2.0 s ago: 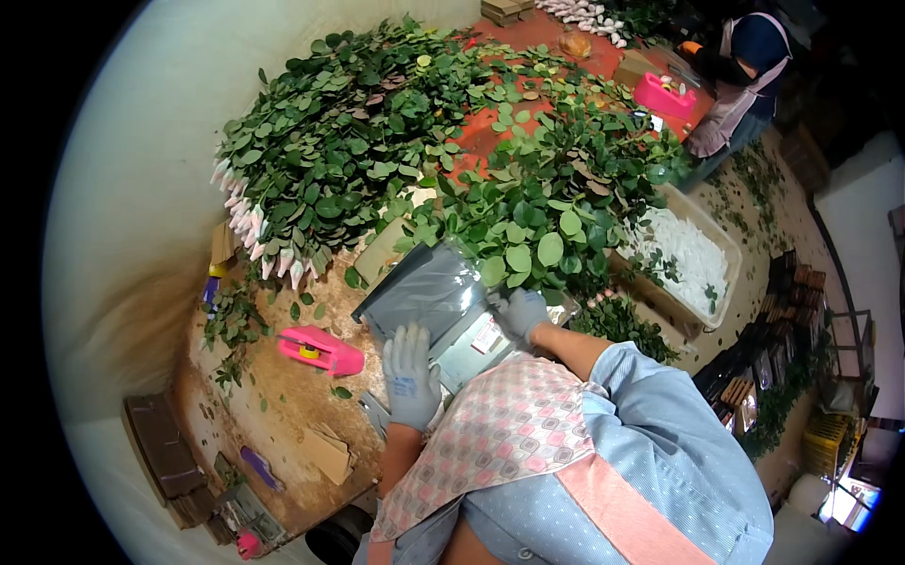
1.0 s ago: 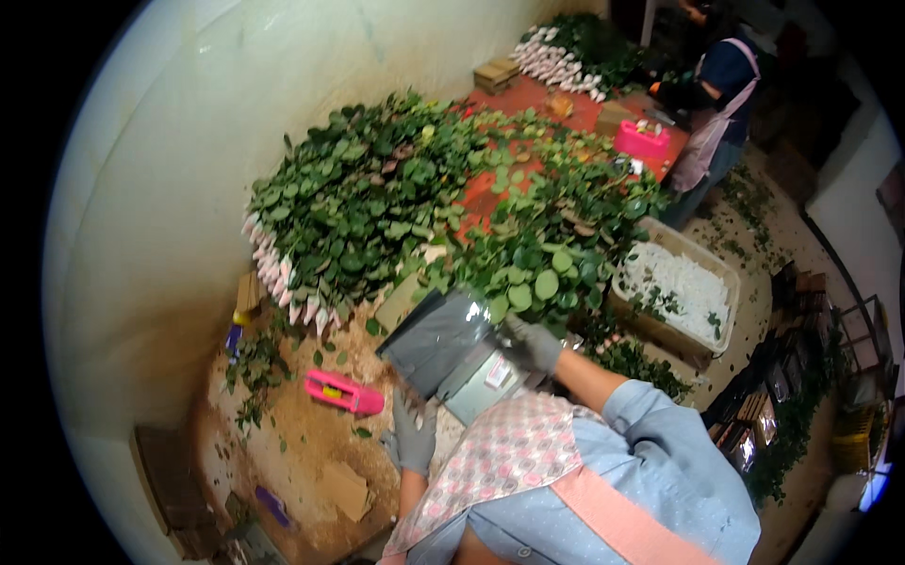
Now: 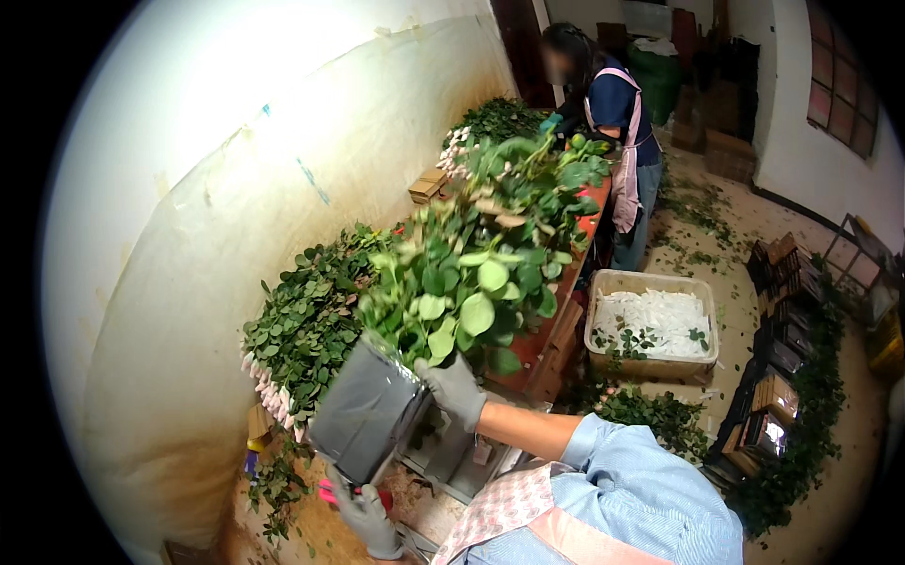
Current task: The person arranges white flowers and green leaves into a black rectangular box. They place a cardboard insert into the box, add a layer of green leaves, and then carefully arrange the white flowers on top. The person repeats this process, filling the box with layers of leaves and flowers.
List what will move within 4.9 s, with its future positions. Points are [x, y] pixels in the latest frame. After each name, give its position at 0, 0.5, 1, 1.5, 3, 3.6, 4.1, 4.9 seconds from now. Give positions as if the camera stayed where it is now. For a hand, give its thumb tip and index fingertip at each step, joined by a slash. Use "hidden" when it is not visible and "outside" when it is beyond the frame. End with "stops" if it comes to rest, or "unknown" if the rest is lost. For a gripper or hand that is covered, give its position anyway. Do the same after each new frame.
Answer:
rose bouquet wrapped in black sleeve: [424, 332] [562, 286] [645, 374] [676, 396] [671, 363] [799, 336] [788, 390] [787, 349]
left hand: [362, 489]/[329, 465] [367, 504]/[331, 466] [521, 385]/[512, 373] [645, 388]/[644, 375] [570, 348]/[595, 342] [723, 405]/[712, 421] [703, 444]/[697, 454] [678, 491]/[669, 494]
right hand: [421, 360]/[425, 348] [586, 337]/[578, 328] [699, 364]/[675, 362] [700, 392]/[683, 380] [716, 370]/[706, 366] [814, 339]/[808, 348] [785, 399]/[785, 402] [719, 440]/[711, 438]

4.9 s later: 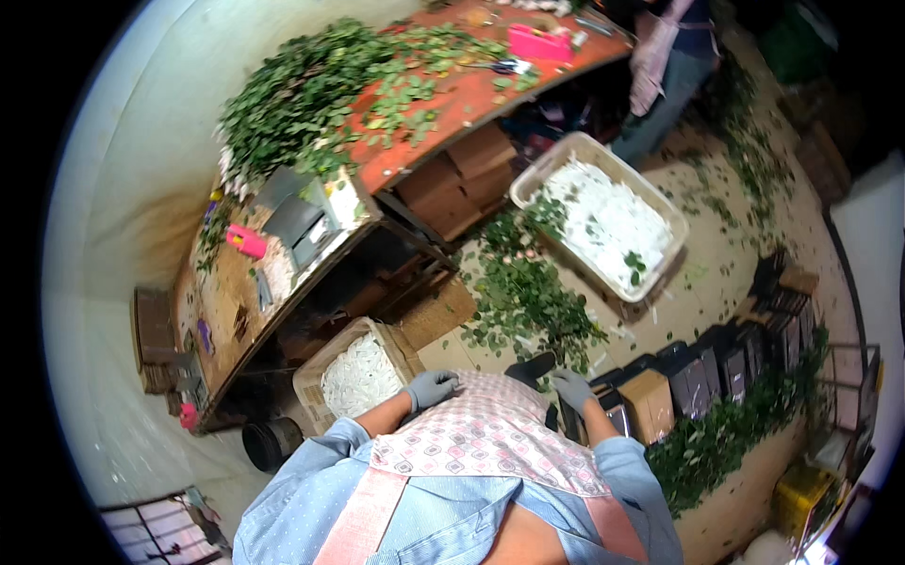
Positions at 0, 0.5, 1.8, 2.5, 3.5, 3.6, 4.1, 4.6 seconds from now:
left hand: [455, 383]/[455, 380] [397, 433]/[396, 435] [412, 419]/[417, 430] [407, 435]/[412, 438] [419, 364]/[419, 365] [417, 358]/[416, 362] [384, 336]/[388, 337] [305, 297]/[312, 306]
right hand: [553, 380]/[553, 371] [541, 389]/[546, 385] [539, 228]/[543, 228] [561, 247]/[565, 231] [562, 265]/[568, 271] [537, 256]/[540, 263] [473, 234]/[486, 230] [400, 180]/[429, 180]

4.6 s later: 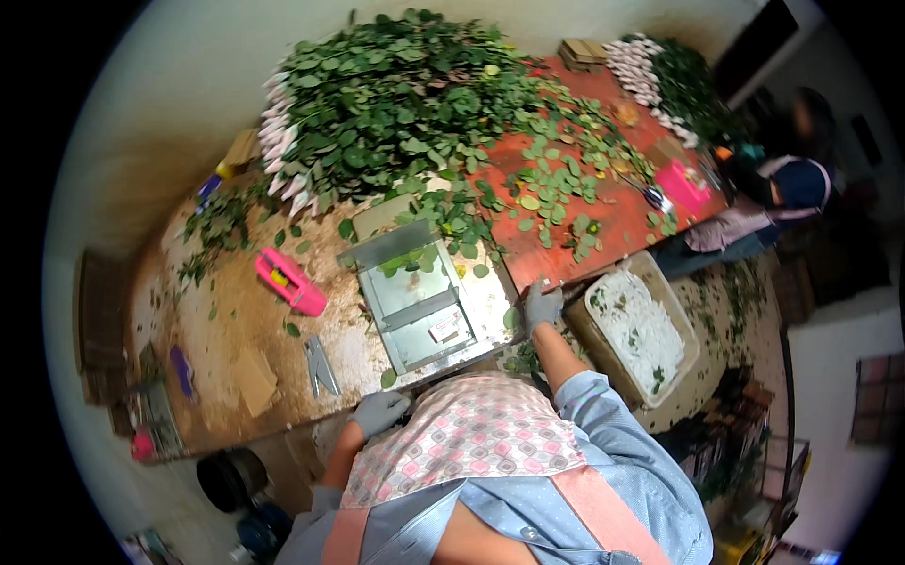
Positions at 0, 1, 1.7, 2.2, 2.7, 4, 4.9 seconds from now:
loose green leaves: [566, 169] [566, 155] [550, 159] [538, 157] [528, 176] [505, 210] [497, 218]
left hand: [406, 402]/[404, 408] [449, 365]/[446, 359] [525, 263]/[516, 253] [499, 274]/[488, 262] [480, 279]/[473, 274] [465, 209]/[430, 196] [472, 190]/[453, 183]
right hand: [536, 281]/[556, 287] [550, 176]/[560, 163] [582, 188]/[590, 177] [562, 151]/[574, 140] [567, 116]/[574, 109] [550, 126]/[562, 118] [496, 172]/[493, 160]

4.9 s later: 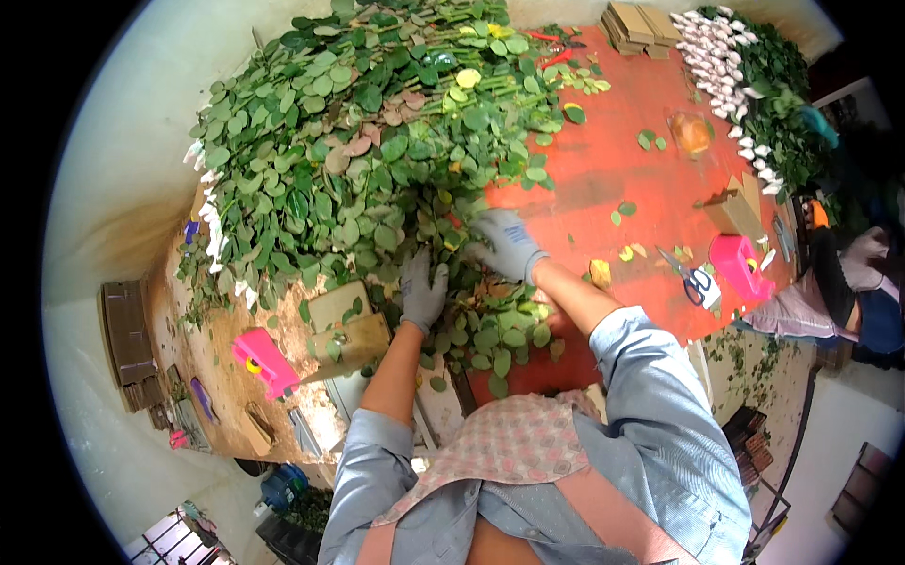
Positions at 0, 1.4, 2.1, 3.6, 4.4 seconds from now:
loose green leaves: [481, 290] [569, 387] [540, 390] stops
left hand: [443, 267]/[424, 247] [534, 443]/[538, 410] [530, 411]/[523, 379] [567, 405]/[560, 385] [536, 441]/[546, 413]
right hand: [473, 249]/[473, 224] [556, 445]/[569, 427] [558, 488]/[561, 483] [541, 478]/[540, 474] [523, 483]/[520, 483]

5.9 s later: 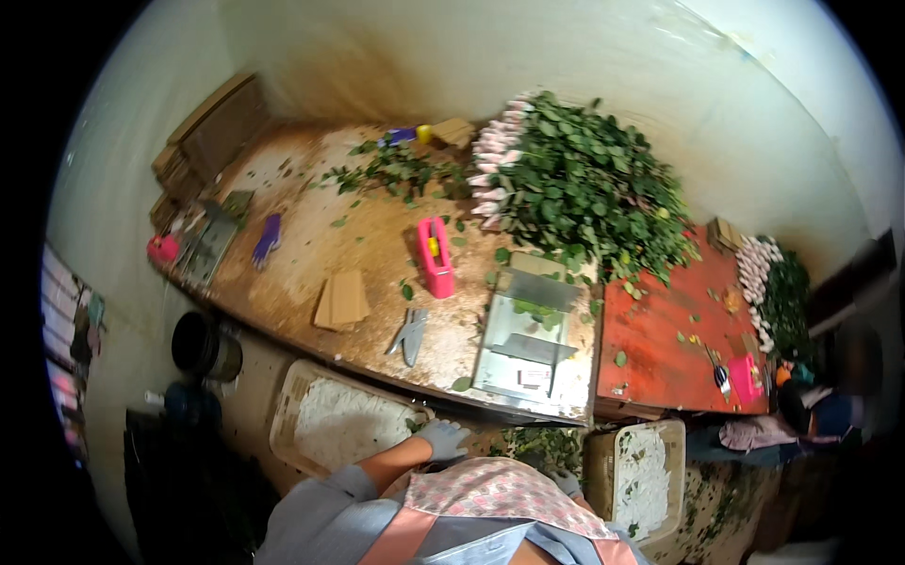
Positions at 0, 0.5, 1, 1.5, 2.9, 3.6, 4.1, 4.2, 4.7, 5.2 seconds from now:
left hand: [471, 452]/[471, 432] [500, 411]/[490, 394] [490, 343]/[483, 329] [501, 375]/[499, 340] [412, 338]/[404, 311] [530, 317]/[539, 315] [523, 309]/[536, 305] [506, 302]/[517, 299] [463, 293]/[465, 288] [388, 487]/[384, 483]
right hand: [555, 474]/[556, 475] [617, 396]/[617, 390] [561, 386]/[568, 375] [554, 385]/[566, 382] [564, 374]/[571, 371] [583, 402]/[584, 402] [565, 478]/[562, 483] [552, 483]/[547, 490] [558, 478]/[553, 483] [569, 477]/[567, 480]

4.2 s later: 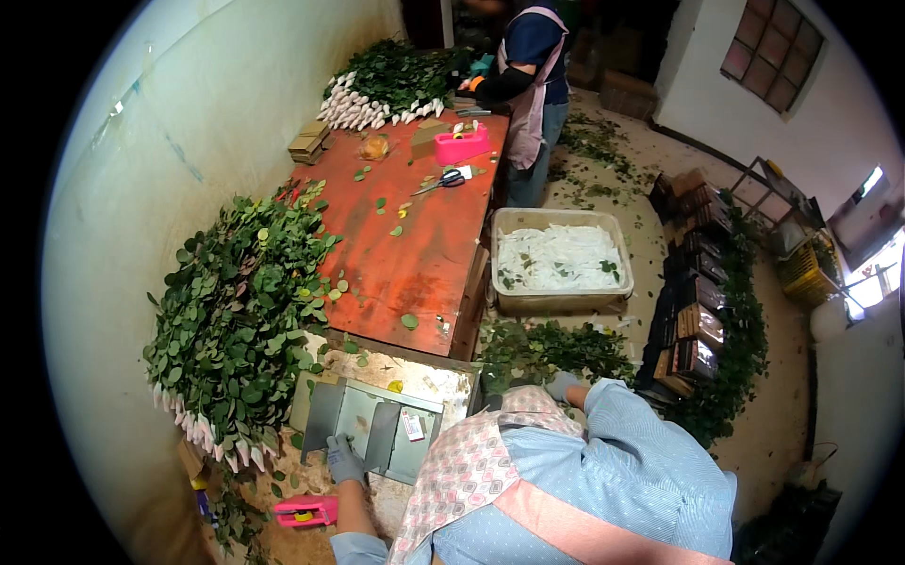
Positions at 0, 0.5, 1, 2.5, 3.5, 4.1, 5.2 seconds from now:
black wrapping sheet: hidden hidden hidden hidden [578, 409] [636, 346] [373, 411]
left hand: [351, 446]/[347, 435] [347, 494]/[342, 490] [554, 543]/[551, 544] [662, 495]/[663, 495] [563, 495]/[536, 499] [561, 455]/[555, 442] [407, 436]/[361, 443]
right hand: [543, 383]/[551, 385] [538, 374]/[544, 376] [538, 361]/[541, 360] [471, 459]/[478, 453] [619, 347]/[613, 344] [751, 240]/[730, 203] [322, 352]/[303, 361]

